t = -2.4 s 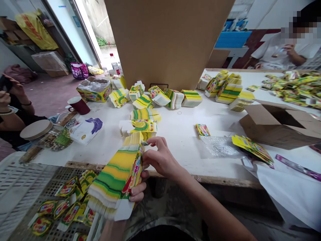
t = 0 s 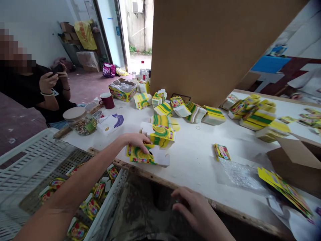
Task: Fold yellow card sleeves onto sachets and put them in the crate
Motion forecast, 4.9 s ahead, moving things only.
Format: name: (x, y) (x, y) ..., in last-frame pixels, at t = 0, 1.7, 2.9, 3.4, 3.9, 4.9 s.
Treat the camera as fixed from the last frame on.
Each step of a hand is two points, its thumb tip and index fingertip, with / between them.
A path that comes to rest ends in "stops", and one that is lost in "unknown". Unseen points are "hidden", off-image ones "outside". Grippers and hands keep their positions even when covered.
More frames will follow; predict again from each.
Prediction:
yellow card sleeve: hidden hidden hidden hidden (156, 186) (140, 178)

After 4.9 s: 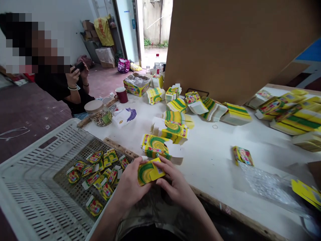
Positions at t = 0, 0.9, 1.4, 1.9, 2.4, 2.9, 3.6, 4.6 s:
yellow card sleeve: hidden (156, 144) (158, 147) (136, 167) (140, 169) (148, 165) (150, 167) (162, 169)
left hand: (149, 180)/(145, 160) (129, 165)/(119, 153) (156, 175)/(153, 163) (130, 165)/(147, 161) (144, 166)/(152, 160) (143, 171)/(147, 158) (146, 165)/(145, 157) (155, 171)/(155, 160)
right hand: (157, 179)/(153, 163) (164, 152)/(167, 146) (165, 156)/(168, 154) (144, 191)/(149, 176) (150, 184)/(156, 177) (151, 183)/(153, 171) (157, 178)/(153, 170) (170, 175)/(167, 170)

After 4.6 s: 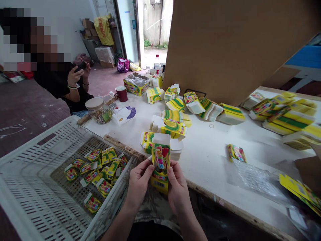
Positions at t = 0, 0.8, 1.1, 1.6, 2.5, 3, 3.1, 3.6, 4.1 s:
yellow card sleeve: (160, 163) (159, 160) (156, 161) (157, 167) (159, 174) (155, 175) (156, 176) (157, 163) (155, 169)
left hand: (154, 165)/(155, 155) (153, 163)/(153, 155) (151, 161)/(153, 157) (142, 162)/(143, 151) (160, 187)/(161, 168) (153, 184)/(152, 163) (152, 184)/(153, 162) (150, 163)/(144, 155) (153, 163)/(152, 162)
right hand: (169, 167)/(166, 163) (165, 167)/(161, 159) (163, 167)/(161, 167) (170, 172)/(165, 173) (162, 177)/(159, 159) (165, 184)/(156, 172) (166, 186)/(156, 177) (168, 174)/(164, 164) (168, 182)/(162, 172)

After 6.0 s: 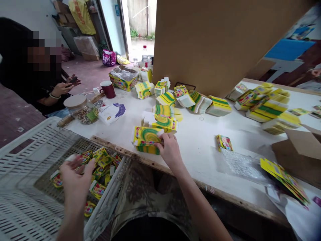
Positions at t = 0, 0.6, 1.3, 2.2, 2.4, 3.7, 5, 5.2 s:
yellow card sleeve: (148, 136) (131, 165) (148, 172) (150, 174) (149, 172) (90, 194) stops
yellow card sleeve: hidden hidden hidden hidden hidden (138, 156) (135, 165) (144, 162)
left hand: (103, 159)/(89, 156) (115, 170)/(137, 159) (154, 186)/(148, 160) (149, 182)/(147, 166) (149, 181)/(143, 160) (135, 170)/(141, 157) unknown
right hand: (157, 143)/(157, 140) (141, 181)/(144, 171) (159, 178)/(166, 156) (157, 180)/(158, 159) (161, 179)/(152, 170) (148, 163)/(153, 162) (138, 182)/(143, 167) (150, 169)/(148, 160)

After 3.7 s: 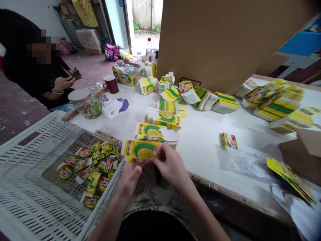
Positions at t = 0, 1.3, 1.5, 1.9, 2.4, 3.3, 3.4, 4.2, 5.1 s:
yellow card sleeve: (142, 150) (139, 159) (148, 156) (150, 158) (148, 165) (152, 170) (153, 171) (133, 159) hidden
right hand: (152, 158)/(157, 157) (142, 176)/(146, 162) (154, 164)/(152, 154) (156, 164)/(156, 166) (162, 169)/(155, 167) (157, 176)/(152, 157) (159, 173)/(152, 158) (156, 163)/(159, 146) (145, 173)/(156, 173)

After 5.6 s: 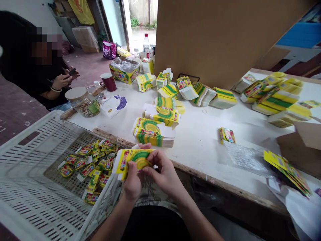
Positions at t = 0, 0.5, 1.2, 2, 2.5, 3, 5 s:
yellow card sleeve: (134, 163) (143, 152) (146, 162) (156, 163) (149, 162) (149, 159) (101, 162)
left hand: (126, 157)/(143, 151) (136, 149)/(138, 143) (133, 152)/(130, 148) (155, 171)/(153, 153) (154, 175)/(156, 156) (149, 167)/(144, 150) unknown
right hand: (143, 171)/(148, 165) (149, 159)/(149, 151) (155, 163)/(154, 164) (164, 155)/(150, 147) (152, 169)/(151, 147) (160, 165)/(151, 159) (141, 172)/(147, 162)

